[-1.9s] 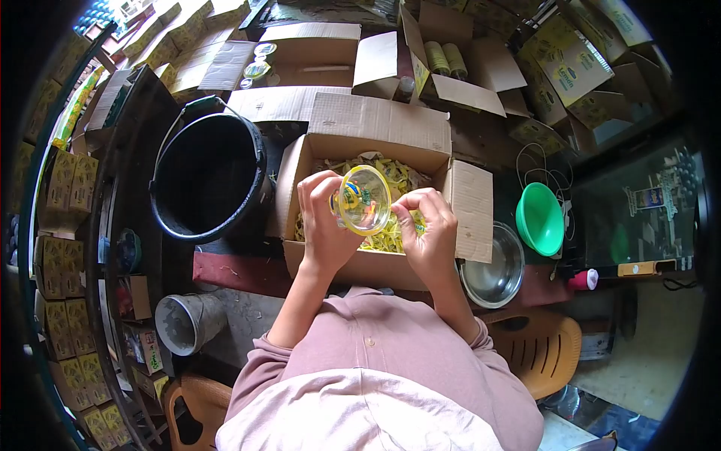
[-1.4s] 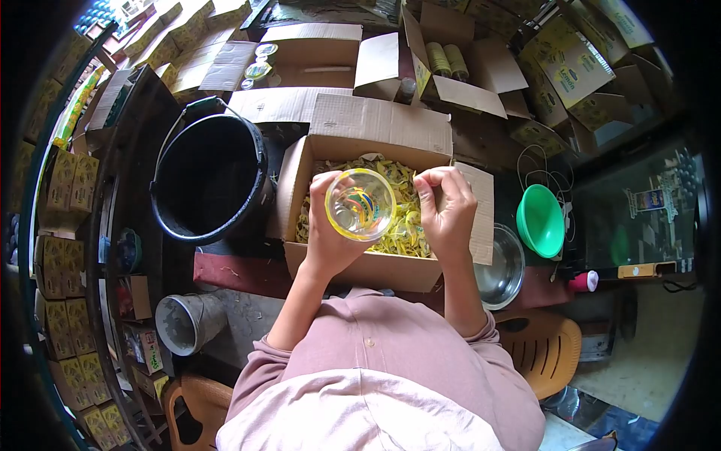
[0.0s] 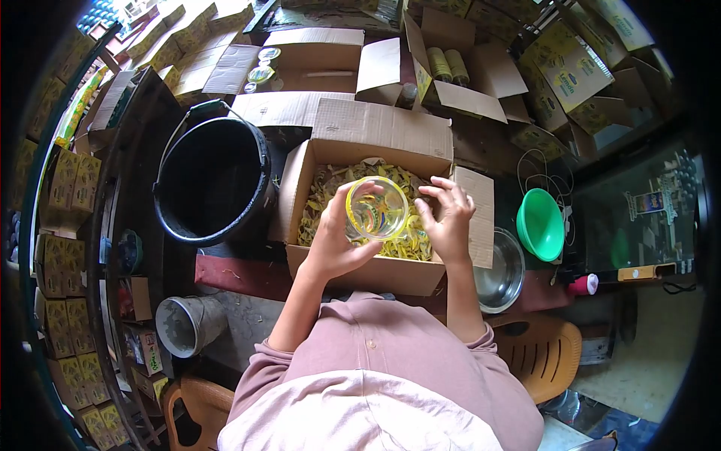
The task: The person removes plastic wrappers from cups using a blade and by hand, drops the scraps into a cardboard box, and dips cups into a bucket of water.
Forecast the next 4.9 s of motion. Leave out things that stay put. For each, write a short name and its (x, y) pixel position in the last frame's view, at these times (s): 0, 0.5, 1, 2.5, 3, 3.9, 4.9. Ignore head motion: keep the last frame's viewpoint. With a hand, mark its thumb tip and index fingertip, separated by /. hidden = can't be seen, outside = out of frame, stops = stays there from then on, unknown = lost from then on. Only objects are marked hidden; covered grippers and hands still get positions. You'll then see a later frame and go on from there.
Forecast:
clear plastic cup with yellow rim remnants: (374, 211) (384, 266) (386, 269) (366, 212) (379, 258) stops
left hand: (377, 235)/(370, 182) (370, 286)/(398, 251) (372, 289)/(400, 264) (368, 236)/(366, 188) (364, 281)/(389, 246) (363, 287)/(390, 258) (364, 283)/(388, 250)
right hand: (419, 204)/(423, 192) (382, 244)/(383, 231) (386, 234)/(392, 228) (417, 220)/(411, 201) (376, 238)/(375, 226) (390, 235)/(391, 226) (388, 227)/(393, 219)

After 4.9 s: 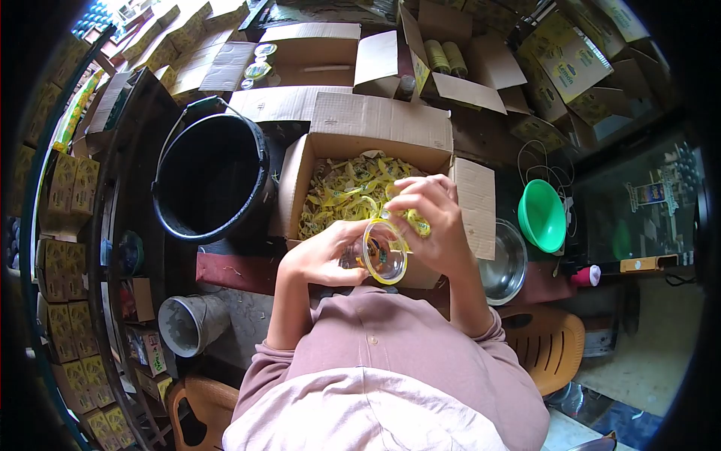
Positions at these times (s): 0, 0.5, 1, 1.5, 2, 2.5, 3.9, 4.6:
left hand: (366, 276)/(390, 241) (363, 274)/(381, 246) (364, 277)/(386, 235) (367, 278)/(379, 241) (376, 288)/(382, 249) (373, 275)/(381, 234) (373, 267)/(380, 219) (369, 263)/(379, 218)
right hand: (389, 218)/(394, 210) (375, 227)/(377, 218) (392, 204)/(395, 198) (383, 231)/(382, 221) (387, 243)/(386, 227) (387, 228)/(391, 222) (380, 230)/(381, 227) (390, 224)/(394, 212)

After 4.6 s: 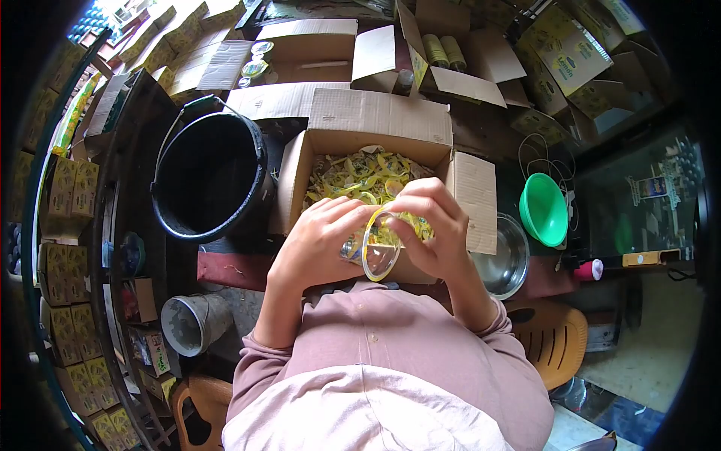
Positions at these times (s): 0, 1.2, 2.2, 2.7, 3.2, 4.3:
clear plastic cup with yellow rim remnants: (371, 245) (374, 262) (376, 265) (374, 266) (359, 296) (348, 217)
left hand: (368, 259)/(377, 213) (369, 273)/(380, 237) (377, 294)/(392, 246) (372, 291)/(382, 252) (338, 322)/(379, 301) (356, 249)/(368, 200)
right hand: (388, 220)/(391, 207) (389, 249)/(394, 235) (390, 242)/(388, 229) (384, 236)/(391, 227) (390, 221)/(389, 213) (414, 184)/(405, 185)

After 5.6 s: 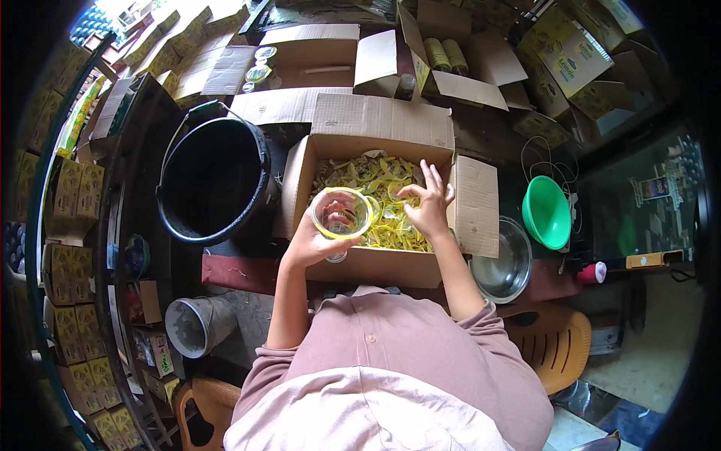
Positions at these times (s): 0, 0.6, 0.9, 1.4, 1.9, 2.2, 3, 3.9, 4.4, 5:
clear plastic cup with yellow rim remnants: (340, 218) (340, 215) (341, 205) (254, 153) (231, 164) (379, 57) (406, 82) stops
plastic cup with yellow Lemon lid: (258, 74) (258, 74) (258, 74) (258, 74) (258, 74) (258, 74) (258, 74) (258, 74) (257, 77) (320, 67)
left hand: (360, 240)/(351, 198) (359, 236)/(349, 195) (366, 228)/(349, 183) (258, 211)/(262, 182) (185, 239)/(173, 241) (209, 201)/(195, 198) (210, 198)/(202, 195) (210, 207)/(197, 197) (212, 206)/(199, 198) (207, 202)/(193, 192)
right hand: (406, 206)/(402, 194) (404, 210)/(403, 197) (387, 200)/(373, 184) (291, 164)/(296, 132) (255, 178)/(243, 152) (403, 71)/(412, 60) (394, 101)/(403, 89) (396, 48)/(395, 29) (269, 88)/(245, 74) (314, 82)/(317, 48)

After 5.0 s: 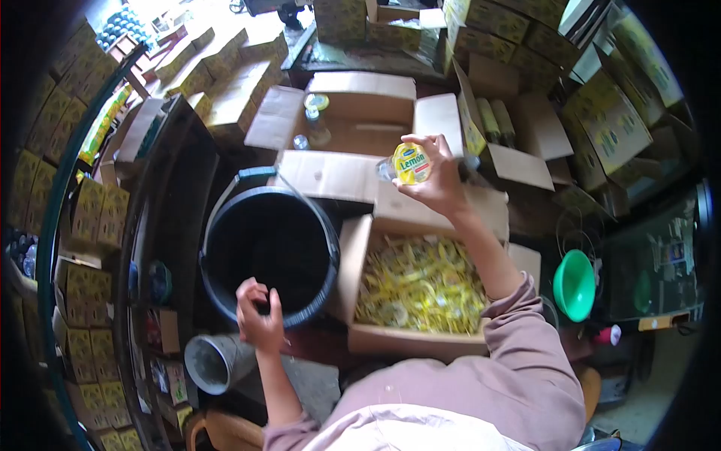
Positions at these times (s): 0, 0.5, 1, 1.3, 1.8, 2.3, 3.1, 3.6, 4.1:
plastic cup with yellow Lemon lid: (408, 165) (443, 385) (410, 390) (431, 405) (440, 404) (307, 366) (260, 290) stops
small metal blade: (495, 327) (495, 327) (494, 332) (496, 334) (513, 354) (427, 349) (259, 296) stops
left hand: (270, 294)/(255, 284) (449, 380)/(433, 352) (433, 396)/(424, 384) (450, 407)/(436, 396) (461, 402)/(439, 396) (341, 366)/(287, 357) (284, 301)/(246, 274) stops
right hand: (400, 181)/(407, 141) (433, 424)/(458, 382) (504, 338)/(500, 334) (498, 345)/(500, 336) (514, 374)/(519, 354) (440, 372)/(439, 354) (286, 316)/(260, 305) (285, 315)/(257, 308) (286, 316)/(263, 305)

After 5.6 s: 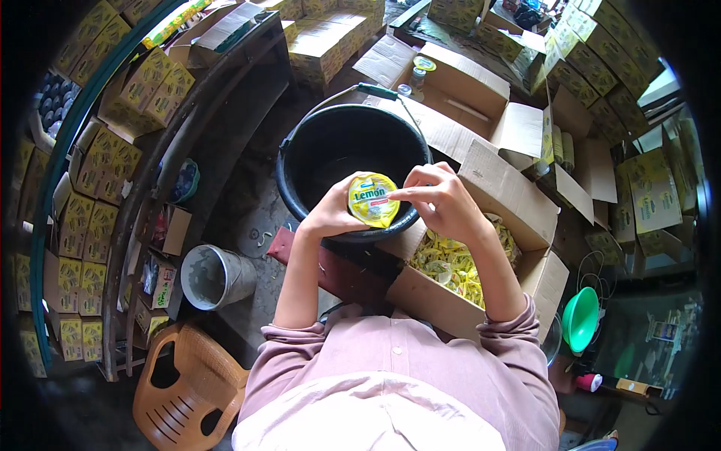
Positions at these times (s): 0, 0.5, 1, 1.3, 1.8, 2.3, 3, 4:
plastic cup with yellow Lemon lid: (372, 201) (373, 201) (374, 201) (376, 200) (349, 179) (339, 168) (338, 159) (330, 154)
small metal blade: (381, 197) (380, 199) (378, 201) (392, 195) (458, 210) (464, 244) (464, 245) (454, 244)
left hand: (379, 228)/(382, 181) (378, 228)/(383, 184) (381, 226)/(381, 185) (380, 224)/(381, 183) (361, 201)/(368, 167) (356, 198)/(364, 168) (345, 180)/(356, 155) (336, 177)/(348, 150)
right hand: (414, 200)/(391, 199) (410, 201)/(388, 202) (405, 205)/(383, 206) (424, 194)/(405, 196) (472, 222)/(464, 208) (473, 259)/(478, 242) (474, 262)/(476, 246) (466, 259)/(468, 245)

